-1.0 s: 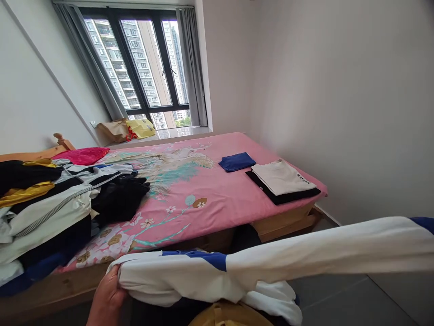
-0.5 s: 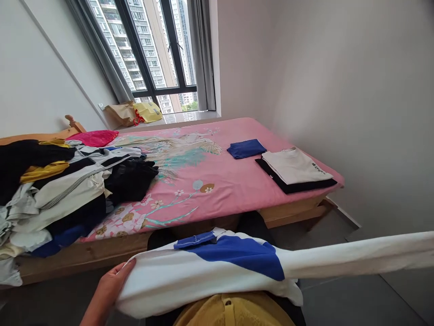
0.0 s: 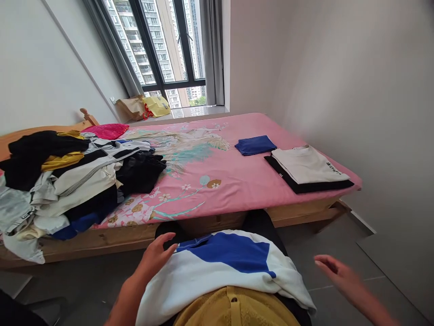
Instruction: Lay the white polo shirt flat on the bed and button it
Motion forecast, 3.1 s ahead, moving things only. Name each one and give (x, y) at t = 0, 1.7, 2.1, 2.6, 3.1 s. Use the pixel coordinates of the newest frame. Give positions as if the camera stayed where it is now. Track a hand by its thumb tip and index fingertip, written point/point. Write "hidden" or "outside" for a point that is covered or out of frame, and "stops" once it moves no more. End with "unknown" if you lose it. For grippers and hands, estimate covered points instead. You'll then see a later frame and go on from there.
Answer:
white polo shirt with blue trim: (220, 264) (247, 173) (218, 192) stops
left hand: (174, 245)/(175, 234) (180, 192)/(184, 202) (174, 219)/(175, 215) (172, 215)/(174, 210) (172, 213)/(175, 206)
right hand: (318, 263)/(316, 264) (251, 40)/(257, 26) (255, 199)/(246, 192) (259, 202)/(254, 197) (258, 207)/(254, 200)

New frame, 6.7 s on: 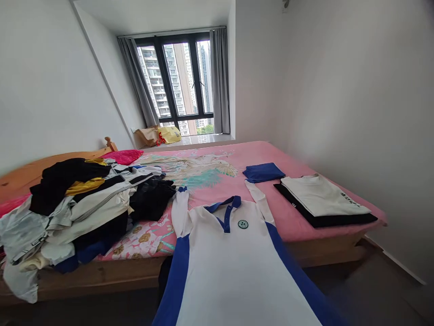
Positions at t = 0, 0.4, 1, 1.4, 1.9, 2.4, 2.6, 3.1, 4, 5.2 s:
white polo shirt with blue trim: hidden (231, 257) (226, 234) (225, 231) (226, 224) (225, 221) (225, 224) (224, 209) (221, 204) (220, 200)

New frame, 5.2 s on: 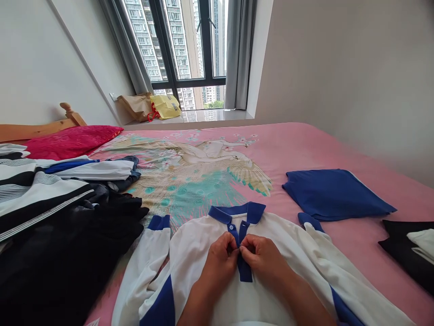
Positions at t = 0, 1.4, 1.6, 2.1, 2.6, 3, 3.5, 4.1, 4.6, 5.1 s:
white polo shirt with blue trim: (245, 294) (245, 302) (247, 303) (250, 303) (249, 304) (250, 302) (252, 298) (251, 300) stops
left hand: (235, 251)/(234, 252) (230, 254)/(233, 249) (232, 253)/(235, 248) (238, 254)/(237, 244) (230, 240)/(234, 230) (232, 233)/(233, 228) (235, 227)/(234, 226) (239, 235)/(237, 237) (240, 236)/(238, 237) (239, 237)/(235, 233)
right hand: (244, 249)/(244, 255) (244, 255)/(243, 257) (245, 253)/(244, 256) (242, 246)/(246, 250) (247, 232)/(240, 223) (250, 232)/(244, 229) (253, 231)/(246, 229) (248, 234)/(245, 232) (248, 238)/(247, 240) (247, 239)/(247, 242)

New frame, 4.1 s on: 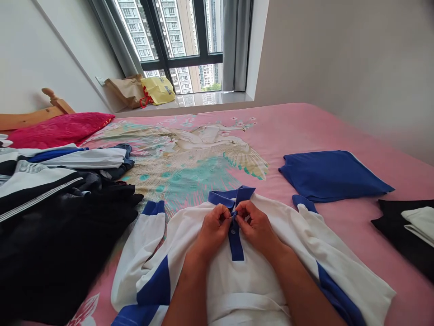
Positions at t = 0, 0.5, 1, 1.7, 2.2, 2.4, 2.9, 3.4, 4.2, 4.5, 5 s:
left hand: (230, 218)/(228, 220) (231, 219)/(229, 220) (230, 220)/(226, 216) (233, 218)/(223, 212) (232, 220)/(224, 212) (231, 220)/(229, 214) (232, 219)/(226, 213) (230, 221)/(225, 214) (232, 223)/(235, 219) (235, 218)/(228, 214) (235, 212)/(236, 211)
right hand: (239, 217)/(236, 215) (239, 221)/(238, 223) (238, 221)/(238, 224) (238, 221)/(238, 223) (236, 219)/(238, 222) (236, 218)/(239, 223) (237, 219)/(236, 218) (238, 222)/(237, 223) (238, 220)/(244, 223) (235, 214)/(240, 218) (238, 213)/(239, 213)

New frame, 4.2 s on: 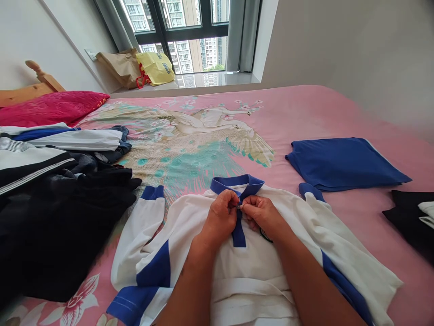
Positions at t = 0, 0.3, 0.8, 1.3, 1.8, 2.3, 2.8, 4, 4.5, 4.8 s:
left hand: (233, 209)/(237, 205) (237, 205)/(230, 200) (238, 199)/(239, 198) (239, 200)/(239, 198) (239, 200)/(239, 198) (239, 200)/(240, 199) (240, 201)/(240, 200) (238, 200)/(237, 208) stops
right hand: (240, 206)/(246, 210) (237, 201)/(242, 204) (240, 200)/(241, 200) (240, 200)/(241, 201) (241, 199)/(241, 198) (242, 199)/(239, 198) (242, 201)/(239, 200) (240, 206)/(240, 205) stops

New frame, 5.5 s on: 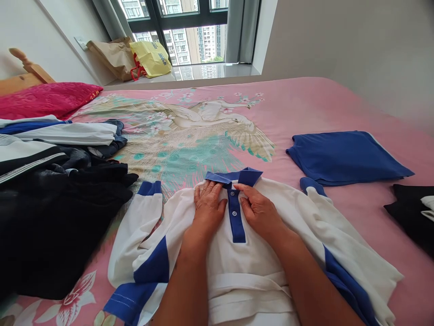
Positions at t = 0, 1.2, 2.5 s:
white polo shirt with blue trim: (241, 263) (244, 261) (245, 271)
left hand: (223, 199)/(227, 183) (251, 197)/(247, 182) (248, 207)/(246, 207)
right hand: (245, 198)/(234, 186) (266, 189)/(265, 173) (248, 192)/(246, 193)

